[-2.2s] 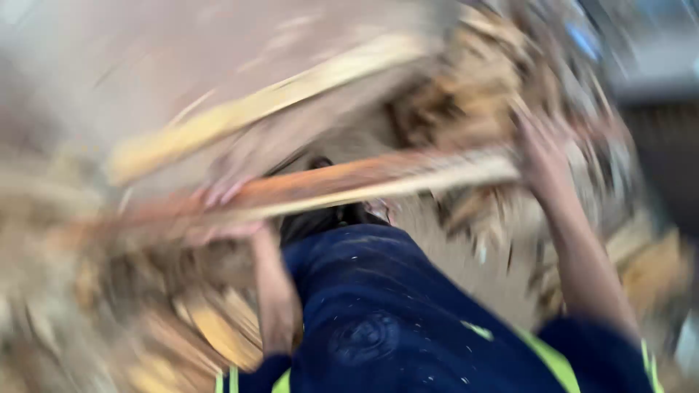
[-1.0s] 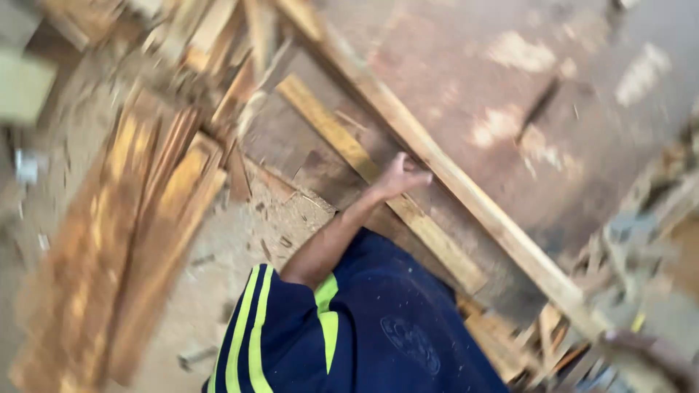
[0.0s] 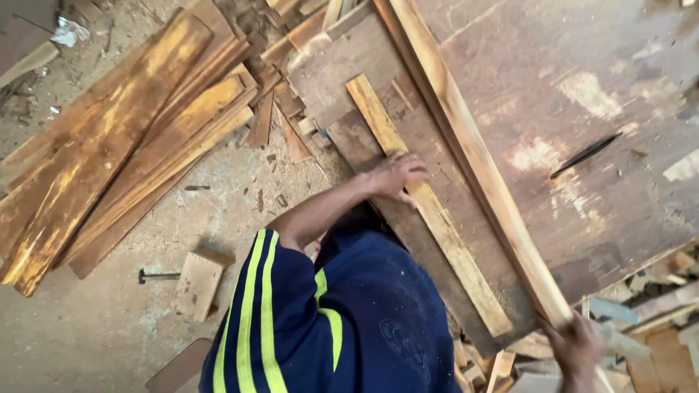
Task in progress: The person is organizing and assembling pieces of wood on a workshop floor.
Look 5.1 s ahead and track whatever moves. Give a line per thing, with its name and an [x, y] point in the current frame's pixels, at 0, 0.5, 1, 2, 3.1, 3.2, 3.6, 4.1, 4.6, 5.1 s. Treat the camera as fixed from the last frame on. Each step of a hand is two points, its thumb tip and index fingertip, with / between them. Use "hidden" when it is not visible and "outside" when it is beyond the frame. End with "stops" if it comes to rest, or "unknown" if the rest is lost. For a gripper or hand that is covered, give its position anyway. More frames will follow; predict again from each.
long reddish wood strip: [464, 169] [470, 172] [499, 200] [469, 219] [545, 276] [547, 272] [556, 270] [611, 308] [577, 287] [576, 254]
long pale wood strip: [481, 169] [491, 168] [481, 197] [497, 250] [542, 266] [544, 262] [553, 263] [591, 296] [537, 265] [541, 258]
short yellow wood slat: [428, 205] [360, 147] stops
left hand: [412, 206]/[429, 176] [423, 110]/[451, 66] [415, 118]/[436, 66] [425, 141]/[469, 92] [508, 238]/[541, 189] [511, 235]/[543, 186] [521, 234]/[559, 184] [535, 237]/[579, 187] [538, 208]/[554, 186] [535, 194]/[561, 169]
right hand: [541, 317]/[569, 311] [516, 266]/[551, 257] unknown

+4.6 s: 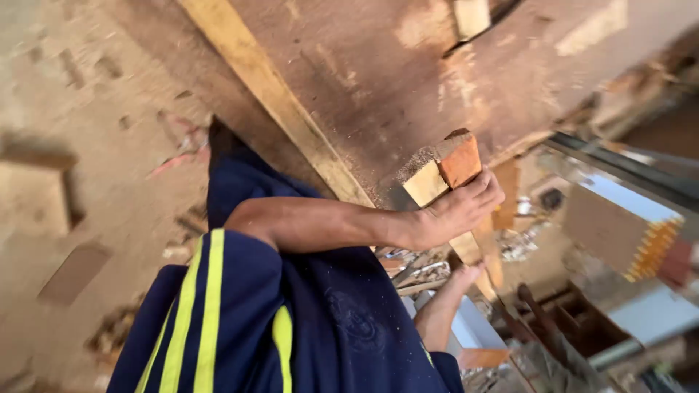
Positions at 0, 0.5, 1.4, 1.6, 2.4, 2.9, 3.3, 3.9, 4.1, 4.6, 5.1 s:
long reddish wood strip: [478, 202] [478, 171] [384, 168] [401, 180] [447, 238] [447, 238] [447, 238] [436, 221] [435, 214] [443, 208] [449, 201]
long pale wood strip: [454, 229] [457, 217] [381, 203] [394, 208] [345, 178] [345, 178] [345, 178] [358, 180] [360, 174] [368, 161] [382, 161]
short yellow wood slat: [278, 98] [278, 98] [347, 221] [365, 230] [345, 99] [326, 87] [327, 90] [340, 76] [343, 76] [363, 58] hidden
left hand: [463, 202]/[480, 176] [461, 193]/[491, 163] [231, 51]/outside [240, 57]/outside outside outside outside [381, 197]/[419, 150] [391, 195]/[417, 146] [404, 187]/[435, 140] unknown
right hand: [494, 250]/[485, 230] [483, 239]/[475, 224] [366, 264]/[396, 250] [377, 268]/[406, 256] [359, 143]/[395, 120] [357, 143]/[395, 124] [371, 180]/[411, 166] [422, 263]/[460, 241] [425, 253]/[460, 237] [433, 253]/[469, 235] [447, 254]/[484, 241]

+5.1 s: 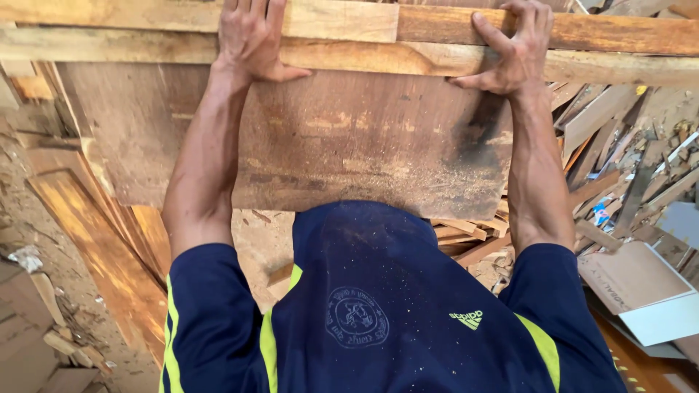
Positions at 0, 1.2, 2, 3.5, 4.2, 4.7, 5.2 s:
long reddish wood strip: [431, 24] outside [531, 100] [371, 96] [530, 100] [494, 94] [497, 105]
long pale wood strip: [382, 58] [435, 28] [483, 98] [390, 131] [377, 122] [374, 124] [384, 128]
short yellow wood slat: hidden outside [283, 159] [324, 165] [274, 101] [278, 104] [289, 96]
cut pale wood slat: hidden hidden [277, 183] [322, 181] stops
right hand: [457, 84]/[478, 22] [459, 67]/outside [459, 129]/[503, 68] [471, 158]/[493, 147] [439, 116]/[447, 77] [503, 150]/[515, 80] [507, 150]/[520, 91]

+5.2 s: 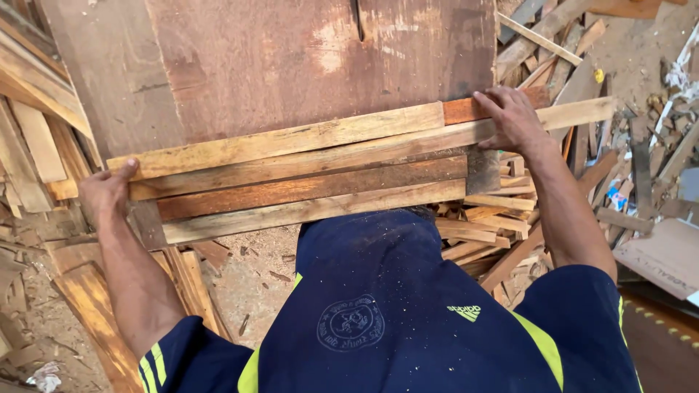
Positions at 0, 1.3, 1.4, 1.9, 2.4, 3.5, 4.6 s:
long reddish wood strip: [461, 111] [455, 111] [455, 107] [456, 108] [458, 111] [379, 80] [377, 59]
long pale wood strip: [366, 152] [371, 152] [374, 146] [376, 146] [377, 149] [302, 120] [277, 105]
short yellow wood slat: [278, 142] [276, 143] [274, 137] [277, 139] [280, 138] [194, 105] [185, 86]
left hand: [137, 163]/[111, 175] [137, 164]/[107, 178] [137, 163]/[104, 177] [141, 160]/[107, 174] [143, 154]/[109, 167] [323, 128]/[317, 84] [318, 116]/[313, 66]
right hand: [481, 148]/[475, 94] [484, 144]/[474, 93] [482, 143]/[473, 92] [483, 145]/[473, 93] [479, 150]/[473, 100] [399, 122]/[396, 72] [401, 103]/[401, 49]

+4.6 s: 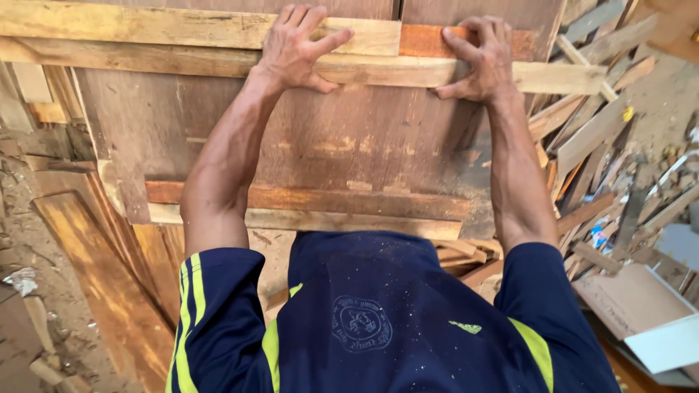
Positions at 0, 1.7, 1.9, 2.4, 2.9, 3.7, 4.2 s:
long pale wood strip: [295, 66] [179, 156] [199, 159] [238, 171] [267, 214] [267, 194] [302, 146]
short yellow wood slat: [197, 27] [174, 110] [192, 112] [204, 122] [237, 155] [292, 134] [322, 89]
cut reddish wood slat: [309, 200] [309, 200] [309, 200] [309, 200] [309, 200] [288, 182] [324, 160]
cut pale wood slat: [306, 222] [306, 222] [306, 222] [306, 222] [306, 222] [296, 189] [310, 174]
short pale offcut: hidden [475, 179] [475, 179] [567, 217] hidden hidden hidden
left hand: [341, 93]/[348, 34] [302, 173]/[321, 131] [287, 173]/[305, 112] [221, 169]/[227, 110] [244, 205]/[244, 145] [263, 198]/[286, 140] [277, 164]/[289, 113]
right hand: [433, 97]/[448, 36] [526, 110]/[520, 99] [469, 128]/[469, 102] [548, 217]/[559, 191] [466, 219]/[507, 185] [413, 207]/[408, 152] [429, 172]/[427, 108]

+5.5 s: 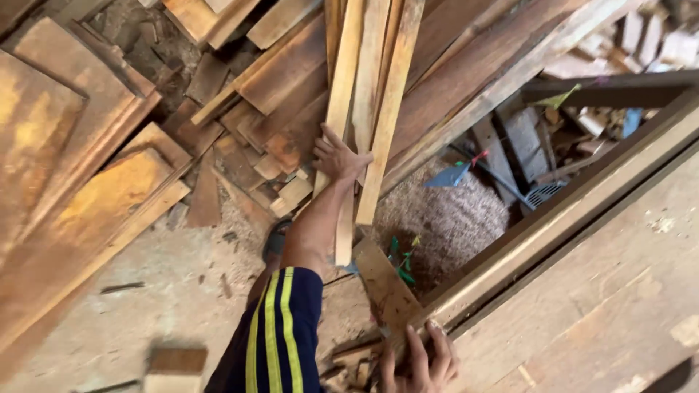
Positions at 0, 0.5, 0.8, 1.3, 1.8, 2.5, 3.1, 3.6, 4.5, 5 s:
long light wood batten: [345, 76] [360, 73] [373, 156] [379, 252] [365, 191] [360, 170] [385, 219] [363, 281] [276, 348] outside
long yellow-orange batten: hidden hidden hidden hidden [354, 94] [310, 109] [361, 207] [363, 301] [283, 334] outside
long tan wood batten: [332, 49] [332, 49] [355, 155] [348, 227] [316, 136] [316, 136] [316, 136] [316, 136] hidden hidden
left hand: [370, 160]/[317, 129] [348, 163]/[345, 150] [313, 232]/[364, 233] [330, 250]/[337, 246] [380, 209]/[358, 191] [286, 232]/[279, 215] [318, 326]/[335, 314] [350, 257]/[348, 252] [289, 336]/[296, 322] outside/[407, 358]
right hand: [392, 342]/[411, 328] [407, 344]/[426, 326] [415, 341]/[435, 325] [347, 349]/[347, 332] [327, 333]/[328, 314] [329, 302]/[326, 298] [326, 334]/[350, 285] outside outside/[438, 392] outside

